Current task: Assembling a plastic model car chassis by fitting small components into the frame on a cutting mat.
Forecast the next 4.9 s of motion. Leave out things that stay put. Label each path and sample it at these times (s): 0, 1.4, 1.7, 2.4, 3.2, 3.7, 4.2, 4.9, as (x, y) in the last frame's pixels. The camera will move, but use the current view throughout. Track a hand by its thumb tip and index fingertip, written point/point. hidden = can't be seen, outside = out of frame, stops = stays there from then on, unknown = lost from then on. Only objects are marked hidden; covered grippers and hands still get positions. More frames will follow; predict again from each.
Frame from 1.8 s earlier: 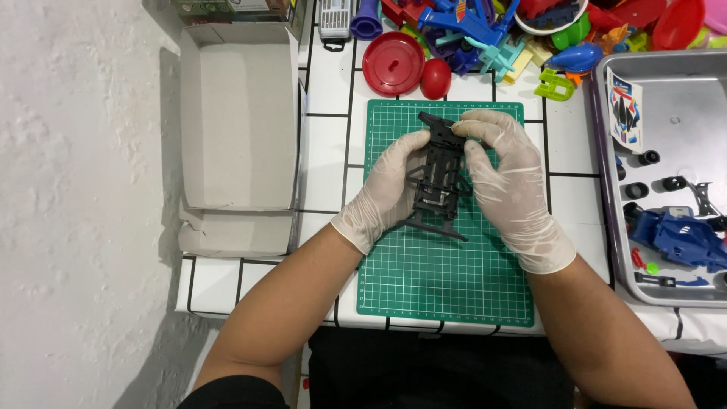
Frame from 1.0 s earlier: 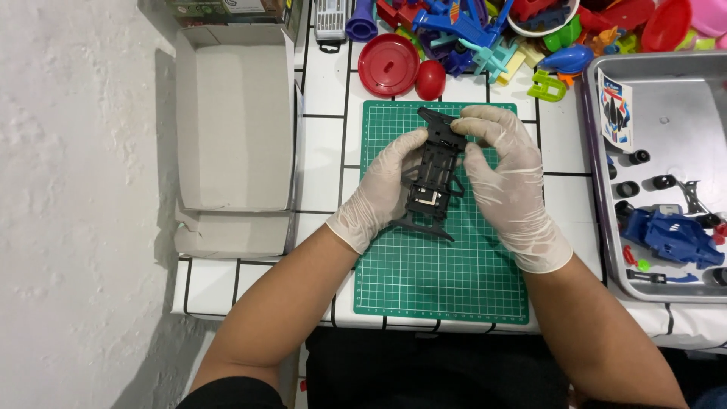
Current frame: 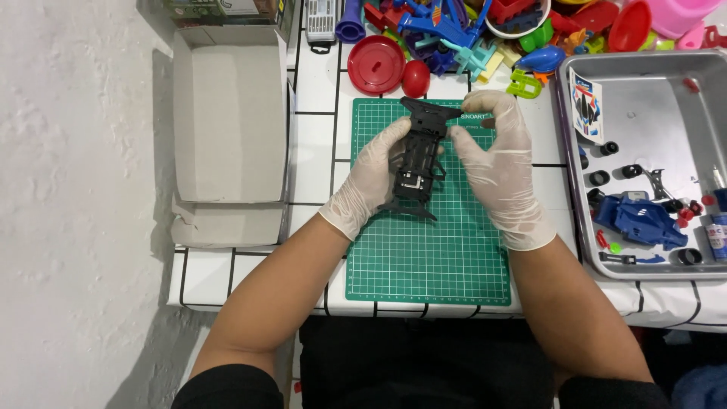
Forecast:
black plastic model car chassis: (419, 158) (426, 160) (435, 163) (441, 162) (439, 169) (427, 169) (413, 168) (409, 151)
small silver motor with blue end cap: hidden hidden (691, 199) (650, 193) (700, 195) (678, 180) (476, 199) (494, 193)
left hand: (414, 124)/(426, 117) (401, 118)/(428, 114) (406, 120)/(435, 118) (411, 123)/(432, 120) (414, 136)/(415, 132) (405, 136)/(392, 130) (400, 141)/(378, 114) (411, 143)/(404, 110)
right hand: (458, 124)/(466, 110) (591, 184)/(583, 168) (676, 188)/(649, 182) (646, 196)/(641, 187) (689, 200)/(690, 193) (664, 186)/(674, 170) (472, 209)/(465, 191) (493, 203)/(487, 186)

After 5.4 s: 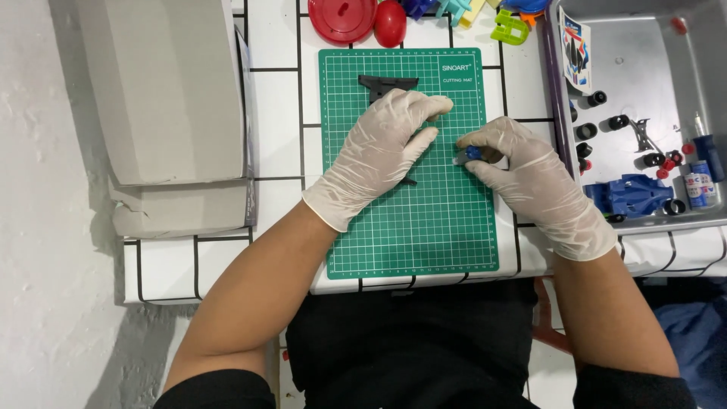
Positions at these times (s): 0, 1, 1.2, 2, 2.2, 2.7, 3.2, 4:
small silver motor with blue end cap: (469, 155) (463, 153) (458, 149) (463, 156) (461, 155) (459, 157) (456, 158) (464, 140)
left hand: (437, 128)/(453, 109) (463, 165)/(462, 137) (461, 164)/(466, 136) (462, 166)/(460, 151) (460, 166)/(456, 153) (458, 169)/(451, 159) (458, 165)/(452, 157) (468, 155)/(460, 141)
right hand: (466, 166)/(459, 144) (466, 164)/(457, 140) (470, 170)/(456, 140) (463, 147)/(468, 151) (462, 153)/(469, 156) (459, 151)/(464, 151) (455, 152)/(459, 151) (487, 124)/(482, 120)

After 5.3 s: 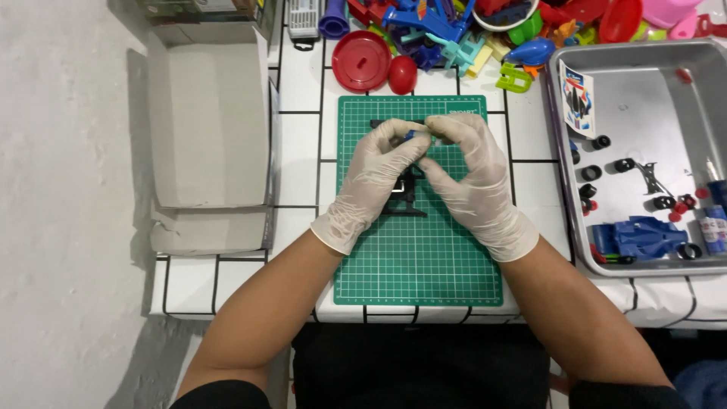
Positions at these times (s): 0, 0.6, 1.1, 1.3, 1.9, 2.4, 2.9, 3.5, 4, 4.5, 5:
black plastic model car chassis: (402, 182) (402, 182) (402, 182) (385, 170) (384, 163) (385, 164) (383, 165) (382, 165) stops
small silver motor with blue end cap: (410, 136) (433, 134) (435, 137) (409, 152) (398, 180) (395, 183) (393, 183) stops
left hand: (436, 138)/(432, 126) (433, 139)/(435, 115) (384, 132)/(386, 122) (387, 139)/(387, 133) (386, 166)/(379, 162) (385, 166)/(372, 171) (381, 167)/(370, 174) (385, 164)/(367, 177) stops
right hand: (416, 152)/(431, 124) (431, 144)/(441, 123) (433, 147)/(437, 127) (409, 164)/(411, 141) (402, 188)/(397, 171) (401, 191)/(394, 174) (397, 189)/(393, 175) (396, 190)/(392, 177) (398, 191)/(394, 178) (396, 190)/(392, 178) (395, 192)/(388, 181)

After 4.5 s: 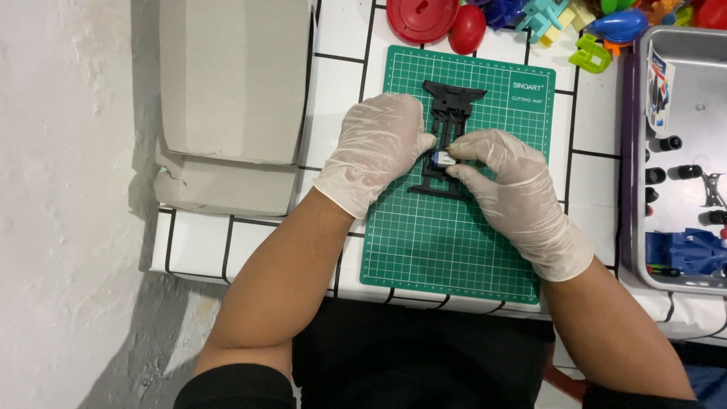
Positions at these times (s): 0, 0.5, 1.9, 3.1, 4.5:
small silver motor with blue end cap: (444, 158) (442, 159) (511, 180) stops
right hand: (446, 167)/(447, 153) (445, 168)/(442, 155) (471, 180)/(458, 159) (466, 180)/(454, 161) (449, 201)/(451, 147)

